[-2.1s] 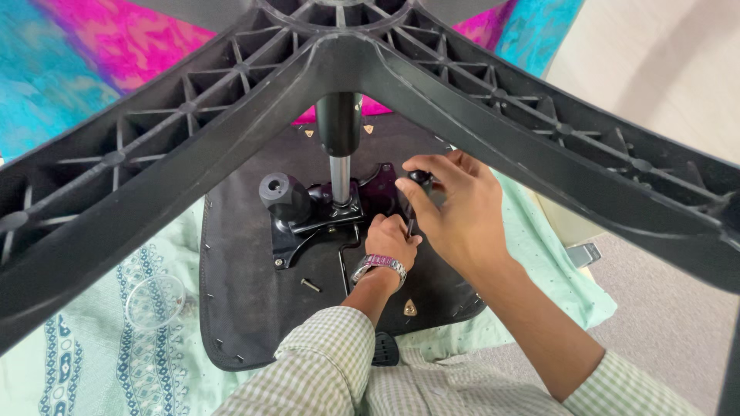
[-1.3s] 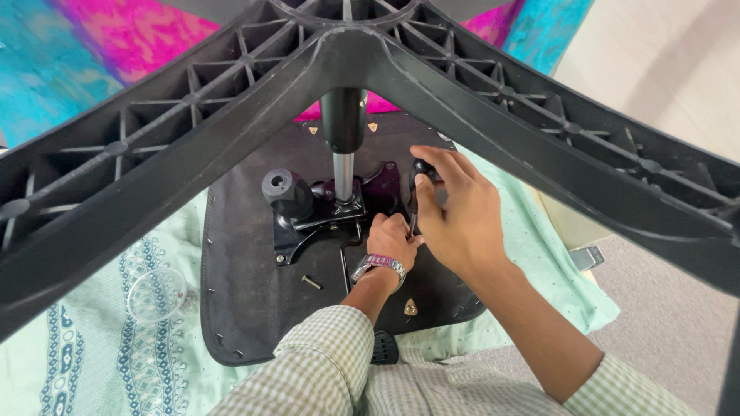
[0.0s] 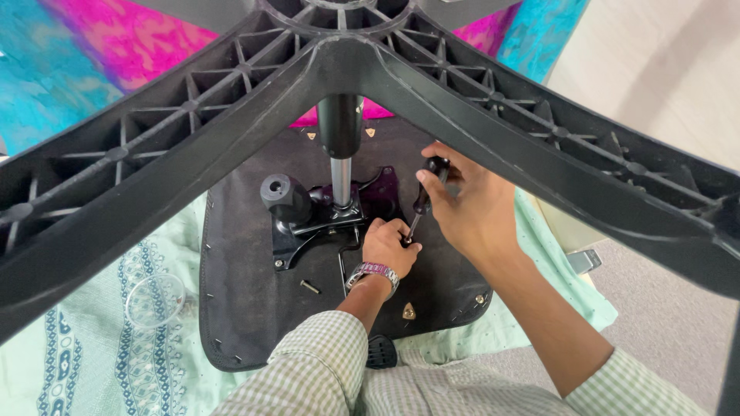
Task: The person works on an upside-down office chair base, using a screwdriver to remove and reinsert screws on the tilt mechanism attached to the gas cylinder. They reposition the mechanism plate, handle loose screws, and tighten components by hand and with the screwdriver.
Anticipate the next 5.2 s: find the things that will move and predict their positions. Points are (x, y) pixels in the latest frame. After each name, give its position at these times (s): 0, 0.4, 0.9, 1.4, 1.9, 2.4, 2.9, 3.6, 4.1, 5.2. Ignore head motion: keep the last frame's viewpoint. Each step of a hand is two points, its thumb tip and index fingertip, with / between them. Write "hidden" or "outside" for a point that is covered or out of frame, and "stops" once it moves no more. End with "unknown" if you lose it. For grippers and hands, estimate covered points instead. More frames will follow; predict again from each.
black-handled screwdriver: (425, 192) (413, 193) (416, 193) (416, 192) (414, 193) (415, 193) (418, 193) (420, 200) (428, 198) (447, 200)
right hand: (422, 174)/(429, 152) (396, 194)/(404, 171) (413, 184)/(409, 155) (399, 189)/(410, 163) (416, 181)/(406, 156) (414, 187)/(408, 161) (420, 188)/(415, 163) (419, 195)/(419, 169) (422, 203)/(424, 161) (447, 197)/(461, 157)

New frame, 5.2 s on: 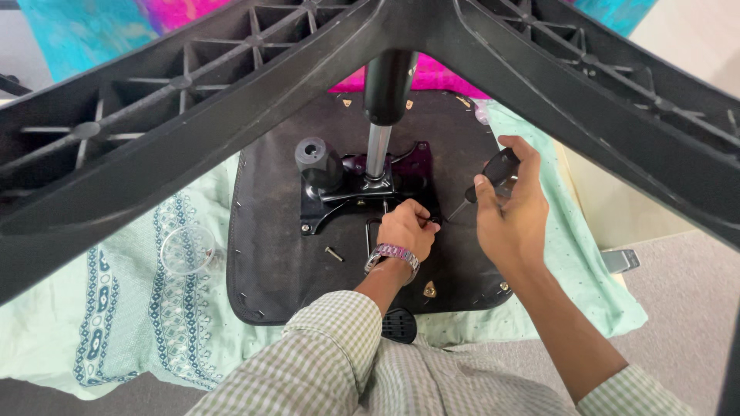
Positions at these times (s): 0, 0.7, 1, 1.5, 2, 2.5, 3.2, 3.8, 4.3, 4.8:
black-handled screwdriver: (483, 183) (490, 183) (467, 165) (329, 194) (317, 205) (302, 198) (289, 194) (286, 183) (291, 185) (283, 186)
left hand: (436, 226)/(426, 218) (450, 226)/(426, 211) (372, 204)/(365, 201) (309, 240)/(301, 229) (314, 241)/(306, 235) (311, 236)/(302, 230) (311, 230)/(308, 223) (307, 230)/(305, 224) (309, 231)/(302, 226) (310, 232)/(300, 229)
right hand: (483, 179)/(504, 138) (480, 179)/(497, 174) (462, 167)/(532, 115) (325, 194)/(344, 150) (313, 204)/(328, 166) (298, 201)/(309, 158) (282, 201)/(277, 160) (275, 182)/(277, 154) (253, 182)/(257, 155) (263, 176)/(260, 164)

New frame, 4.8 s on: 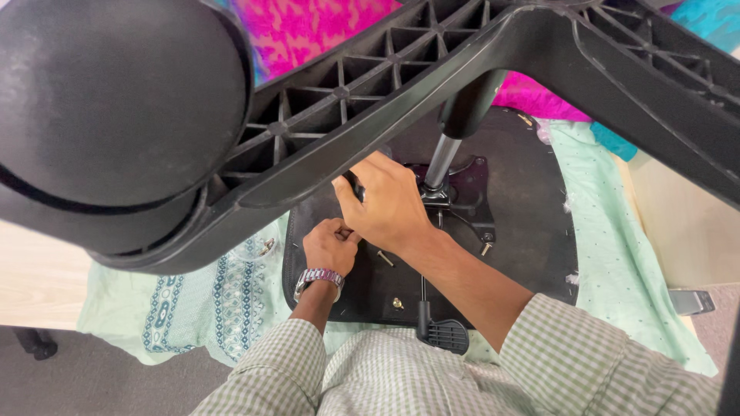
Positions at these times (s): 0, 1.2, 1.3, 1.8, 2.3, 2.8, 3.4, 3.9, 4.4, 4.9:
right hand: (338, 177)/(335, 165) (350, 174)/(353, 155) (357, 175)/(362, 162) (343, 177)/(345, 161) (347, 185)/(353, 165) (337, 187)/(341, 162) (326, 193)/(336, 169) (338, 190)/(335, 168) (351, 175)/(340, 157) (353, 181)/(342, 160)

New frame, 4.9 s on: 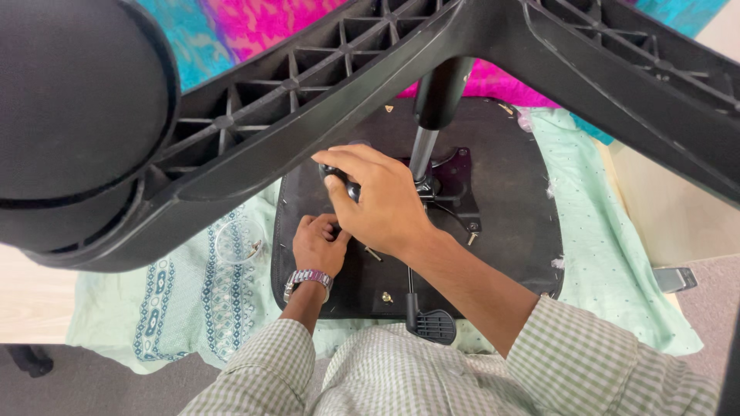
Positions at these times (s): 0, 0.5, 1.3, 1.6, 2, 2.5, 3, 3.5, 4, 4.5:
right hand: (333, 179)/(320, 159) (322, 191)/(314, 167) (332, 177)/(327, 158) (329, 182)/(327, 153) (341, 173)/(334, 159) (331, 181)/(324, 162) (331, 185)/(330, 157) (325, 180)/(322, 155) (318, 182)/(315, 168) (321, 187)/(318, 166)

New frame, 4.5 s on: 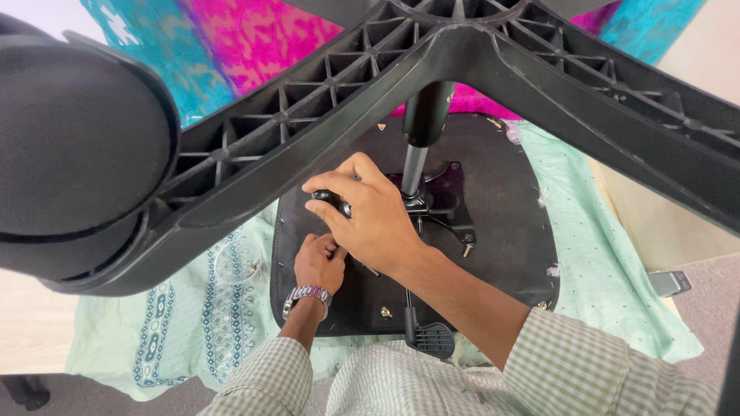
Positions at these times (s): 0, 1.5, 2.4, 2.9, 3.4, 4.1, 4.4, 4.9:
black-handled screwdriver: (330, 206) (318, 213) (336, 197) (316, 209) (319, 207) (317, 208) (318, 199) (314, 202)
left hand: (345, 247)/(343, 242) (346, 234)/(335, 231) (350, 243)/(341, 237) (349, 237)/(335, 227) (349, 244)/(333, 233) (348, 246)/(336, 238) (348, 240)/(319, 226) (345, 237)/(325, 230)
right hand: (314, 207)/(311, 187) (307, 218)/(296, 194) (322, 202)/(321, 175) (304, 214)/(298, 189) (312, 208)/(297, 189) (299, 209)/(299, 197) (309, 202)/(304, 180) (306, 205)/(305, 187)

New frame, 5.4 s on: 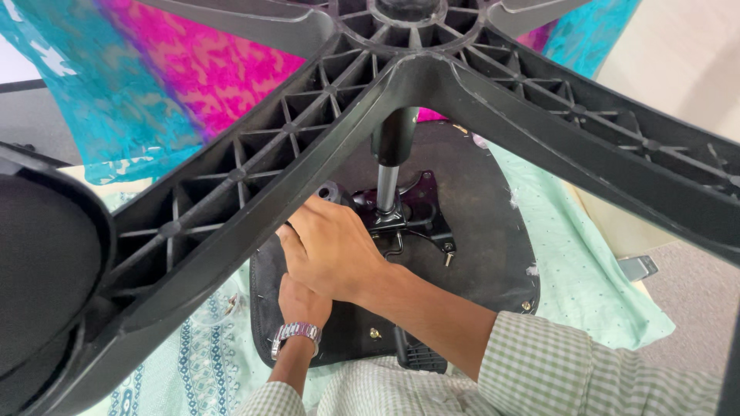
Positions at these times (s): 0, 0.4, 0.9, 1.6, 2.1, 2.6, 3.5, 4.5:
left hand: (329, 267)/(320, 260) (326, 262)/(314, 254) (328, 264)/(312, 255) (327, 267)/(314, 262) (329, 264)/(299, 254) (328, 261)/(299, 251) (326, 262)/(314, 254) (327, 266)/(322, 255)
right hand: (281, 228)/(272, 215) (275, 236)/(277, 224) (277, 241)/(284, 179) (276, 234)/(272, 205) (268, 243)/(260, 225) (279, 247)/(266, 225) (274, 244)/(266, 227) (267, 251)/(268, 216)

